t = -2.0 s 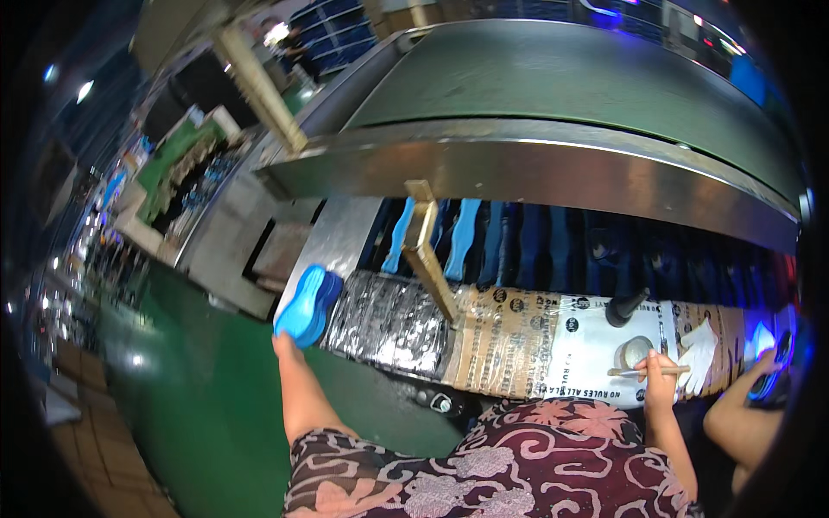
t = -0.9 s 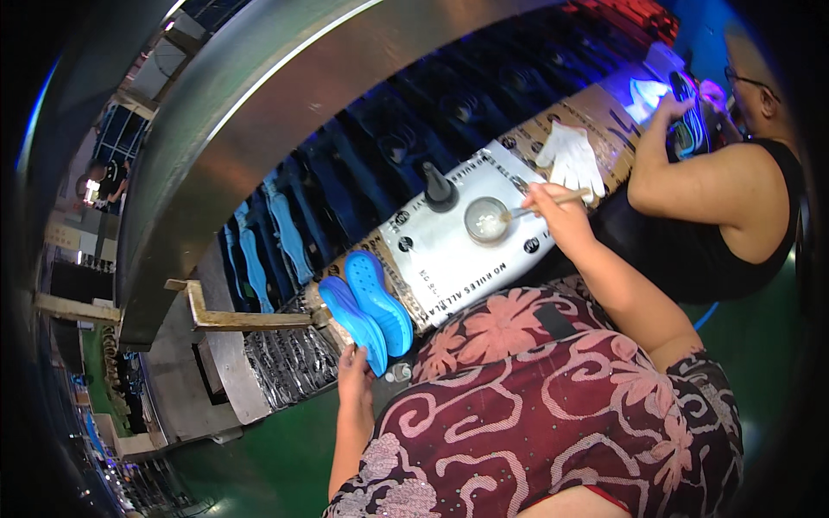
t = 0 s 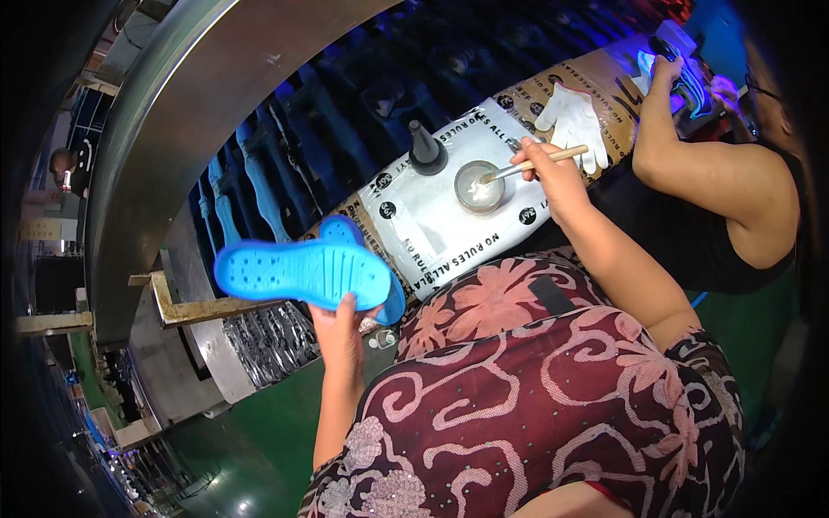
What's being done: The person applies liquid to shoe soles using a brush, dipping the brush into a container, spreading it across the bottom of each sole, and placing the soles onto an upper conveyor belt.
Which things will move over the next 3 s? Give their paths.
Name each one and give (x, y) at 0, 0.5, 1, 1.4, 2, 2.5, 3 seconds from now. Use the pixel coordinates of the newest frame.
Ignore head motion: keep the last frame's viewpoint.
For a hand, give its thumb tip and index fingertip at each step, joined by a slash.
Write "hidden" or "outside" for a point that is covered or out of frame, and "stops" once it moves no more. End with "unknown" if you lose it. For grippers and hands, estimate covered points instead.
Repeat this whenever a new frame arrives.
wooden-handled brush: (532, 163) (528, 227) (524, 229) (517, 237) (522, 241) (543, 230) (620, 201)
blue shoe sole: (303, 273) (337, 192) (357, 184) (357, 185) (363, 215) (403, 225) (582, 12)
left hand: (349, 292)/(330, 275) (404, 246)/(371, 217) (419, 248)/(399, 221) (418, 245)/(403, 222) (421, 251)/(418, 233) (414, 231)/(415, 208) (623, 90)/(540, 10)
right hand: (526, 141)/(516, 162) (499, 217)/(501, 226) (490, 221)/(502, 229) (482, 237)/(491, 233) (484, 243)/(498, 242) (495, 221)/(507, 228) (589, 179)/(581, 198)

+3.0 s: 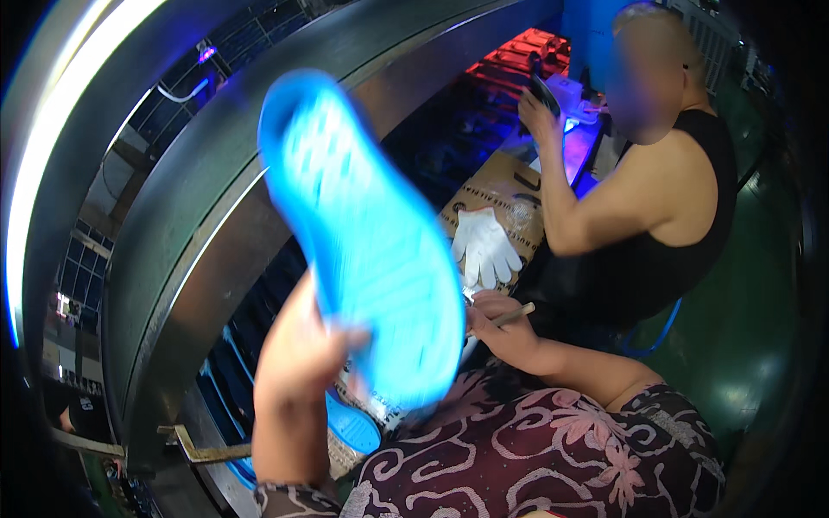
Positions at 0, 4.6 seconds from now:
left hand: (371, 324)/(355, 238) (205, 250)/(203, 242)
right hand: (467, 316)/(469, 330) (490, 289)/(483, 305)

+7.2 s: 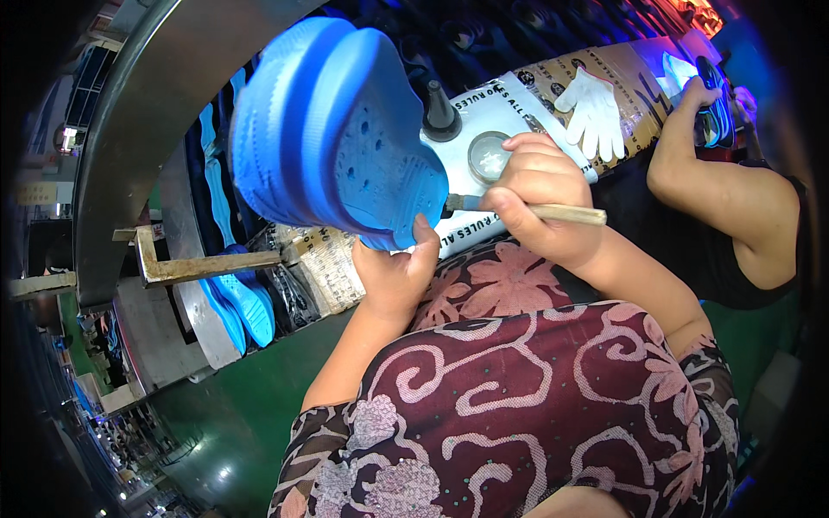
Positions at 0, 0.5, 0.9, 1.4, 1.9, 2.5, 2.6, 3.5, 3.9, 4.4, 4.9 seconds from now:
wooden-handled brush: (526, 210) (529, 206) (530, 213) (542, 215) (610, 185) (623, 181) (618, 182) (559, 169) (559, 170) (562, 177) (550, 181)
blue shoe sole: (339, 140) (350, 140) (336, 148) (402, 172) (352, 58) hidden hidden hidden hidden hidden hidden
blue shoe sole: (247, 303) (247, 303) (247, 303) (247, 303) (247, 303) hidden hidden (242, 294) (298, 345) (356, 234) (356, 234)
blue shoe sole: hidden hidden hidden hidden hidden hidden hidden (250, 280) (320, 315) (362, 191) (362, 191)
blue shoe sole: (224, 313) (224, 313) (224, 313) (224, 313) (224, 313) (224, 313) (224, 313) (224, 313) (224, 313) (224, 313) (262, 338)
blue shoe sole: hidden hidden hidden hidden hidden hidden hidden (216, 290) (216, 290) (216, 290) (268, 311)
left hand: (420, 218)/(414, 203) (423, 213)/(413, 196) (424, 215)/(399, 180) (441, 216)/(424, 175) (408, 208)/(368, 141) unknown
right hand: (491, 197)/(500, 200) (490, 205)/(500, 201) (492, 211)/(502, 209) (484, 200)/(494, 204) (585, 157)/(572, 177) (622, 157)/(604, 175) (614, 158)/(596, 177) (553, 140)/(544, 166) (554, 140)/(544, 167) (561, 147)/(550, 174) (542, 152)/(532, 180)

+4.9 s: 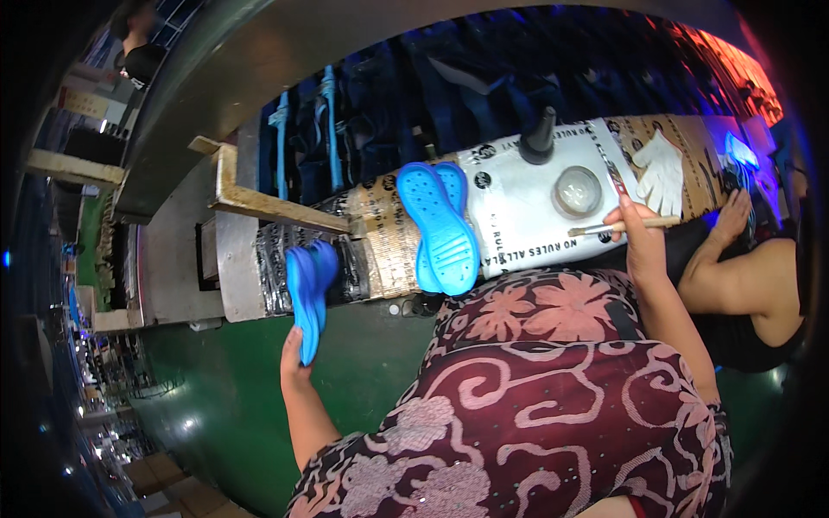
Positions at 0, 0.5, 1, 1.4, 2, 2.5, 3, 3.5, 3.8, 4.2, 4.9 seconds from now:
wooden-handled brush: (624, 225) (649, 225) (625, 186) (640, 177) (648, 224) (638, 231) (633, 245) (635, 237) (645, 233) (686, 223) (729, 233)
blue shoe sole: (438, 228) (438, 228) (441, 231) (445, 229) (446, 140) (456, 153) (482, 208) (444, 192) (476, 196) (421, 161) hidden
blue shoe sole: (304, 304) (385, 233) (379, 219) (379, 219) (379, 219) (379, 219) (379, 219) (379, 219) (379, 219) (379, 219) (383, 227)
blue shoe sole: (323, 278) (367, 239) (402, 187) stops
left hand: (298, 325)/(304, 317) (366, 264)/(347, 260) (420, 260)/(405, 247) (427, 256)/(427, 249) (510, 219)/(478, 175) (516, 227)/(515, 198) (518, 225)/(525, 187) (527, 219)/(528, 196) (530, 224)/(532, 190) (525, 214)/(516, 159) unknown
right hand: (624, 199)/(610, 221) (638, 198)/(620, 218) (591, 183)/(594, 194) (608, 171)/(604, 186) (606, 218)/(602, 226) (593, 224)/(594, 228) (584, 241)/(592, 240) (589, 236)/(595, 240) (596, 227)/(595, 236) (643, 204)/(633, 225) (688, 209)/(667, 224)

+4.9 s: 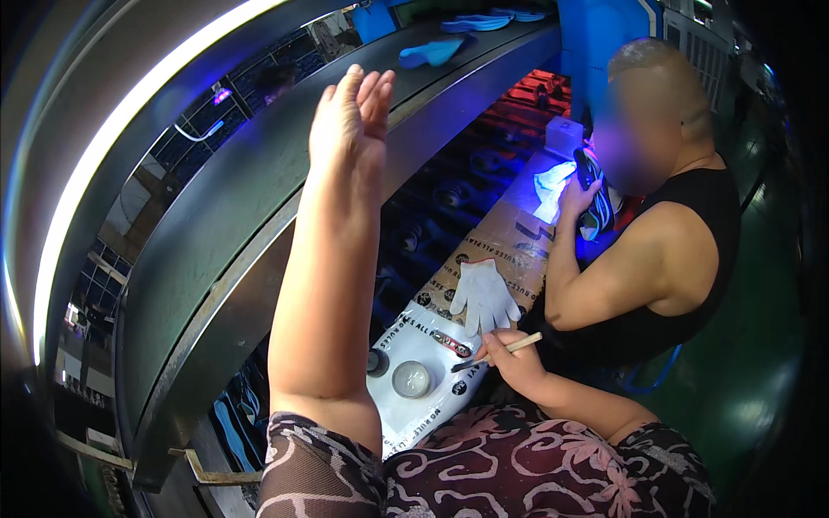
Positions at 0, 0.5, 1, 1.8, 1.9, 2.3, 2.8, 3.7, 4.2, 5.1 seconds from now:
wooden-handled brush: (496, 352) (476, 367) (451, 381) (452, 380) (455, 380) (462, 376) (414, 371) stops
blue shoe sole: (311, 461) (315, 464) (314, 454) (305, 421) (311, 397) (344, 420) (313, 463) (297, 442) stops
left hand: (355, 80)/(346, 90) (297, 463)/(292, 463) (317, 478)/(314, 482) (347, 450)/(333, 437) (355, 436)/(343, 422) (352, 455)/(345, 440) (323, 494)/(315, 486) (278, 184)/(281, 171) (299, 172)/(304, 169) (300, 181)/(303, 178)
right hand: (483, 340)/(478, 360) (461, 353)/(457, 371) (436, 371)/(438, 388) (441, 366)/(439, 385) (447, 364)/(444, 382) (471, 346)/(459, 367) (432, 344)/(426, 357) (489, 145)/(487, 133) (486, 42)/(493, 33) (481, 40)/(485, 35)

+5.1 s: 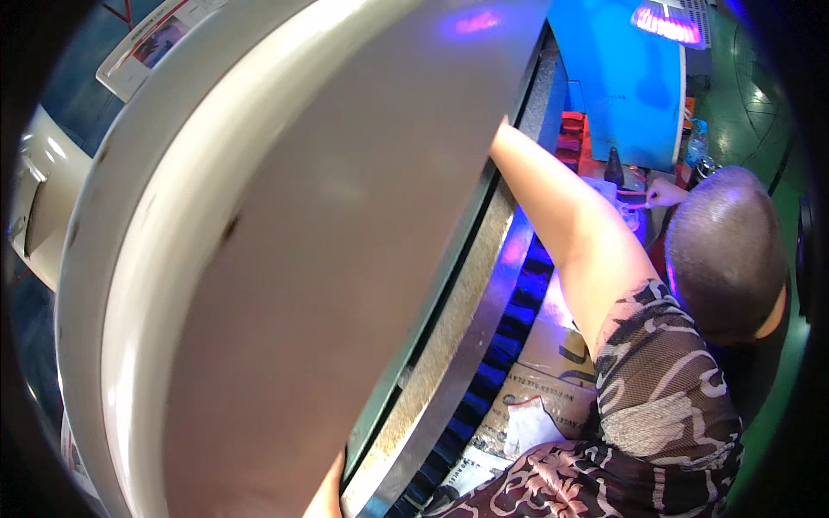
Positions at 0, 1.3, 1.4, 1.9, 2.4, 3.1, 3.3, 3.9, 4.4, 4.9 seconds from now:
blue shoe sole: hidden (354, 398) (357, 396) (353, 401) (366, 435) (348, 462) (339, 468) (368, 367) (449, 145) (449, 145)
left hand: (329, 424)/(331, 423) (317, 465)/(350, 424) (316, 465)/(352, 425) (313, 454)/(352, 421) (297, 451)/(346, 422) (296, 452)/(344, 423) (294, 446)/(339, 416) (339, 333)/(363, 325) (385, 351)/(382, 323) (409, 371)/(394, 359)
right hand: (460, 118)/(462, 107) (428, 468)/(419, 460) (425, 478)/(421, 467) (421, 475)/(424, 466) (432, 480)/(448, 487) (396, 486)/(425, 489) (403, 482)/(427, 490) (507, 445)/(515, 449) (454, 215)/(450, 198) (472, 144)/(498, 108)

